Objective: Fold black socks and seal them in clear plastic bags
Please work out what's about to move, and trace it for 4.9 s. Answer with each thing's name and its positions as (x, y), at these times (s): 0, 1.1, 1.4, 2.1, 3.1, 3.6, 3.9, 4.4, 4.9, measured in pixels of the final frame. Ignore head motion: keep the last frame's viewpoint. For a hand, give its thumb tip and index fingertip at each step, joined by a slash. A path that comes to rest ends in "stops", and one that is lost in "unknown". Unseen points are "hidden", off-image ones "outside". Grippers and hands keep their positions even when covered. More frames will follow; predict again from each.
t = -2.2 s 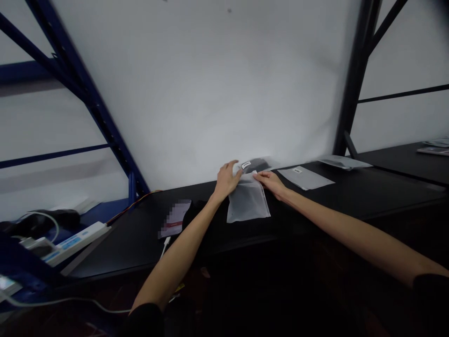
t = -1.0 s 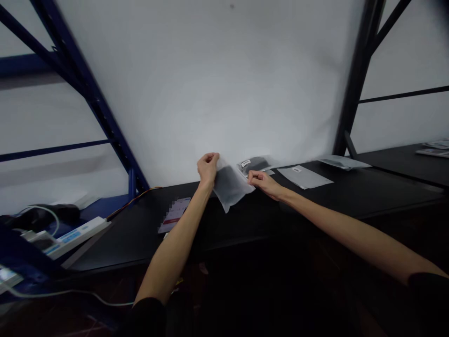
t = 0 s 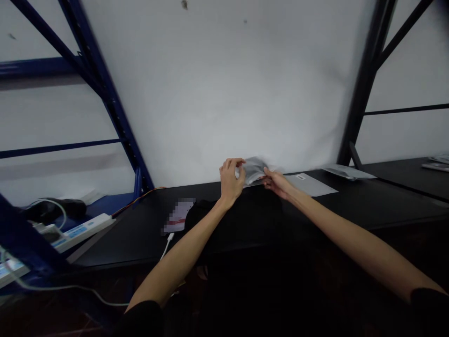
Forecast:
clear plastic bag packed with a black sock: (253, 170) (261, 163) stops
black sock: (234, 213) (237, 206) (239, 206) (245, 205) (247, 210) (255, 211) (256, 210) (259, 201) (255, 195)
left hand: (243, 170)/(247, 165) (243, 196)/(240, 191) (235, 199)/(234, 194) (234, 190)/(244, 189) (206, 226)/(224, 218) (219, 225)/(218, 224) (216, 225)/(218, 223) (218, 204)/(217, 205) (220, 198)/(219, 198)
right hand: (262, 168)/(263, 175) (258, 179)/(261, 185) (263, 198)/(262, 192) (275, 188)/(273, 186) (296, 237)/(283, 222) (311, 232)/(298, 221) (306, 217)/(301, 216) (301, 194)/(300, 194) (288, 191)/(290, 193)

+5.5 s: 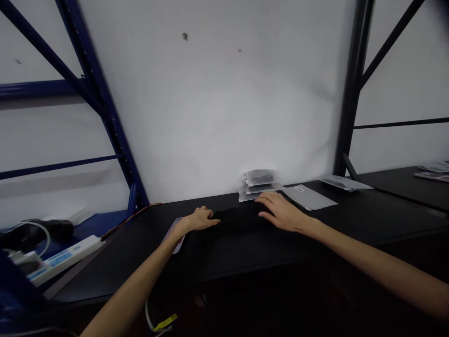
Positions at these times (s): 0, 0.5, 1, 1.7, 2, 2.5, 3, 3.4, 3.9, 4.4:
black sock: (246, 219) (248, 215) (258, 211) (253, 218) (248, 215) (243, 211) (251, 212) (255, 211) (267, 213) (270, 223)
left hand: (219, 221)/(209, 222) (219, 201)/(216, 203) (254, 205)/(249, 207) (225, 224)/(250, 215) (226, 218)/(243, 214) (230, 204)/(236, 203) (238, 203)/(248, 205) (244, 204)/(252, 206) (258, 209)/(265, 202) (263, 217)/(270, 211)
right hand: (261, 214)/(255, 203) (234, 232)/(228, 221) unknown

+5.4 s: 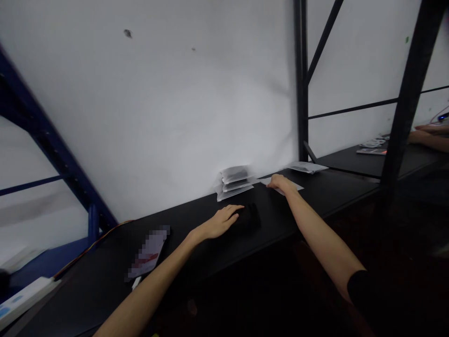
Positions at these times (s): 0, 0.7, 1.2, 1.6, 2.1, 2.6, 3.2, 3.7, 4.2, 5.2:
black sock: (245, 217) (246, 218) (244, 218) (244, 218) (244, 218) (245, 216) (244, 212) (244, 212) (239, 208) (234, 196)
clear plastic bag with white label: (281, 184) (280, 184) (269, 164) (225, 193) (217, 196) (207, 207) (192, 218) stops
left hand: (239, 214)/(245, 207) (239, 214)/(245, 208) (235, 208)/(240, 198) (224, 198)/(226, 189) (212, 201)/(216, 197) (216, 207)/(219, 201) (231, 210)/(239, 198) (237, 226)/(241, 205) (230, 212)/(235, 207) (226, 202)/(228, 195)
right hand: (267, 189)/(271, 186) (272, 192)/(272, 192) (270, 163)/(269, 161) (226, 198)/(224, 197) (223, 215)/(223, 211) (235, 219)/(231, 210) (236, 214)/(231, 205) (235, 205)/(233, 198) (234, 186)/(244, 202) (231, 193)/(232, 195)

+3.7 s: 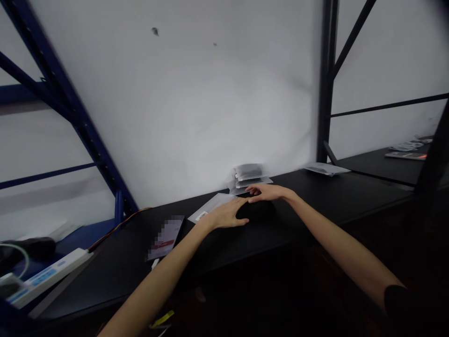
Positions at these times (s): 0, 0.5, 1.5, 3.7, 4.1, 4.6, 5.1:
black sock: (257, 208) (252, 204) (247, 191) (247, 193) (247, 195) (251, 203) (250, 199)
clear plastic bag with white label: (211, 208) (211, 208) (211, 208) (224, 203) stops
left hand: (249, 222)/(254, 201) (243, 207)/(247, 203) (239, 197)/(241, 190) (227, 197)/(231, 196) (227, 197)/(232, 198) (233, 197)/(236, 193) (236, 199)/(241, 196)
right hand: (248, 201)/(245, 193) (249, 182)/(257, 198) (244, 189)/(245, 191) (246, 190)/(247, 193) (247, 191)/(248, 192) (245, 198)/(245, 199) (246, 191)/(247, 193)

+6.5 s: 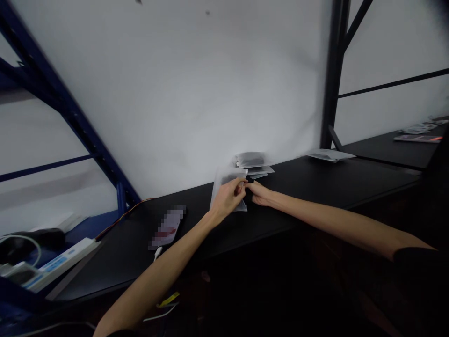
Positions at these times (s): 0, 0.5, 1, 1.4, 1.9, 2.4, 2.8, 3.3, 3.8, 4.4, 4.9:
black sock: (239, 189) (236, 193) (233, 193) (230, 194) (225, 195) (222, 192) (222, 192) (223, 191) (224, 191) hidden hidden
clear plastic bag with white label: (228, 189) (230, 192) (226, 191) (226, 192) (220, 195) stops
left hand: (243, 189)/(249, 182) (240, 188)/(245, 180) (233, 184)/(237, 177) (231, 186)/(234, 179) (238, 199)/(238, 189) (227, 198)/(233, 193) (224, 196)/(232, 189) (222, 195)/(230, 190) (223, 191)/(230, 186) (239, 194)/(237, 189) (239, 194)/(238, 190)

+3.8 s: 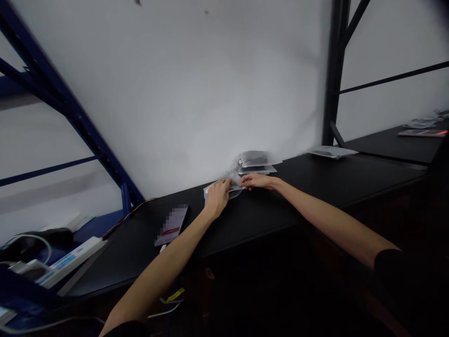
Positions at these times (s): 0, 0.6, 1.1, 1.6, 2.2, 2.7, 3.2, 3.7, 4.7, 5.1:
black sock: (226, 189) hidden hidden hidden hidden hidden (238, 170) (239, 168) (229, 169) (234, 173)
clear plastic bag with white label: (224, 189) (222, 191) (222, 191) (223, 190) (225, 185) (232, 176) (237, 169) (239, 167) (229, 168) (234, 172)
left hand: (225, 189)/(232, 184) (241, 192)/(239, 187) (240, 192)/(240, 188) (241, 190)/(240, 187) (237, 188)/(236, 186) (234, 183)/(234, 182) (230, 180)/(230, 177) (222, 176)/(222, 174) (221, 179)/(223, 167) (227, 181)/(232, 166)
right hand: (241, 187)/(241, 188) (241, 188)/(240, 187) (241, 190)/(238, 186) (239, 187)/(238, 184) (239, 179)/(237, 175) (241, 171)/(239, 166) (250, 157)/(251, 151) (259, 148)/(262, 146) (239, 169)/(236, 163) (244, 172)/(231, 165)

